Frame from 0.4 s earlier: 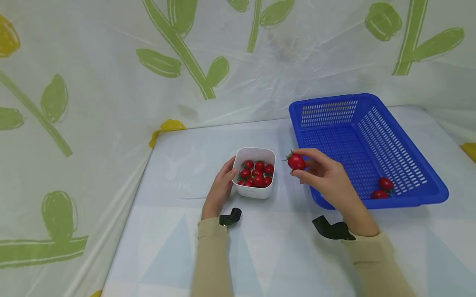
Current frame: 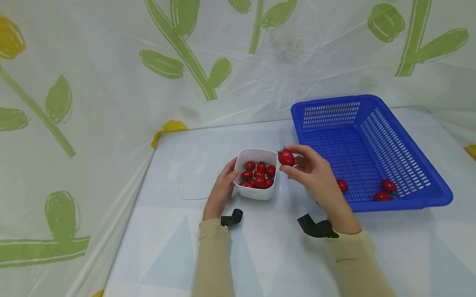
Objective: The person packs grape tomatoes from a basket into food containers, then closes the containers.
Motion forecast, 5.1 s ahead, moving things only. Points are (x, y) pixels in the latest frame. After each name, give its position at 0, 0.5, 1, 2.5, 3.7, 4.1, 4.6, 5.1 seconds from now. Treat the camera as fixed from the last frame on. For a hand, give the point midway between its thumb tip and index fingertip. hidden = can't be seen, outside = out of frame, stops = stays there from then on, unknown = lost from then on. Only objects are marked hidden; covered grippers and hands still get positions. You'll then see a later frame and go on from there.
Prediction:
red grape tomato: (286, 158) (274, 155) (266, 161) (267, 174) stops
right hand: (283, 158) (270, 154) (262, 160) (266, 160) (288, 174) (315, 179) (339, 183) (339, 185)

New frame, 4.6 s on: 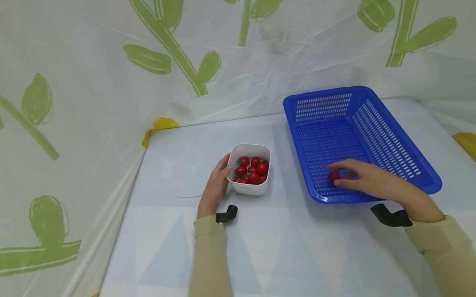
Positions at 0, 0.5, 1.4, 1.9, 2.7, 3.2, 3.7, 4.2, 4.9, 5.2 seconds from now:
red grape tomato: (335, 177) (335, 177) (340, 179) (339, 173) (316, 165) (291, 151) (272, 146) (260, 149) (256, 156) (252, 158)
right hand: (332, 176) (333, 178) (335, 186) (335, 177) (309, 168) (284, 151) (268, 145) (256, 148) (252, 156) (251, 158)

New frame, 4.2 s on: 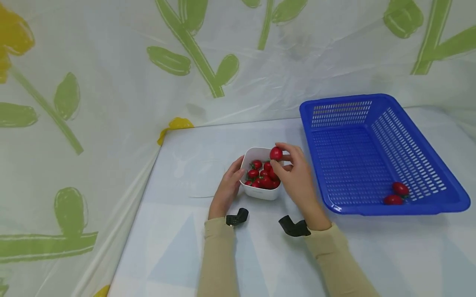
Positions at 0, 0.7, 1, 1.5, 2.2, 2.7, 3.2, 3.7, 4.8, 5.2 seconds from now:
red grape tomato: (276, 153) (270, 160) (267, 162) (262, 163) stops
right hand: (272, 152) (266, 160) (266, 161) (270, 161) (264, 165) (263, 168) (282, 175) (324, 182) (393, 194) (384, 200)

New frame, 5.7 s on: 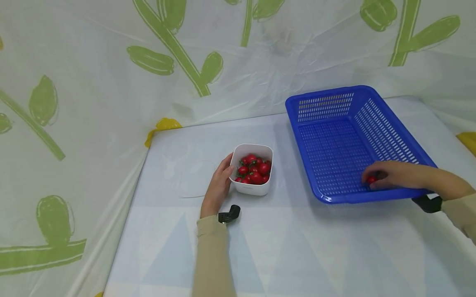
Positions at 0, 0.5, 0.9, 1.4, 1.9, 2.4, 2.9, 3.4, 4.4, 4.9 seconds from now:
red grape tomato: (373, 179) (371, 171) (359, 169) (324, 168) (290, 162) (267, 154) (252, 157) (248, 162) (245, 168) (245, 168)
right hand: (366, 185) (367, 174) (354, 171) (320, 169) (287, 162) (264, 154) (250, 155) (245, 163) (244, 166) (249, 160)

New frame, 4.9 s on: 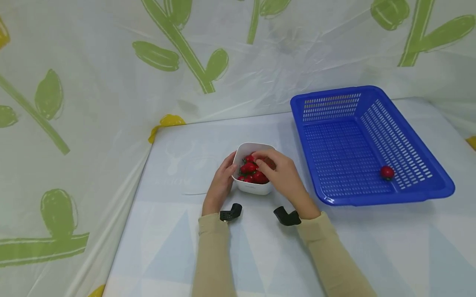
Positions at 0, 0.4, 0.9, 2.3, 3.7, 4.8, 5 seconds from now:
red grape tomato: (388, 172) (388, 172) (388, 172) hidden (382, 177) (370, 163) (360, 162)
right hand: (253, 159) (253, 166) (260, 171) (370, 174) (373, 182) (366, 166) (355, 165)

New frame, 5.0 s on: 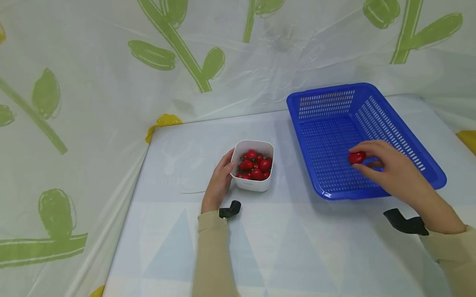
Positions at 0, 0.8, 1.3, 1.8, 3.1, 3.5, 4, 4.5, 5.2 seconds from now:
red grape tomato: (357, 157) (290, 149) (277, 146) (261, 154) (240, 171) stops
left hand: (233, 156) (232, 157) (232, 157) (232, 156) (231, 154) (226, 153) (208, 154) (200, 152) (173, 169)
right hand: (353, 160) (287, 150) (274, 146) (257, 153) (243, 167) (243, 164) (222, 181) (209, 190) (213, 184)

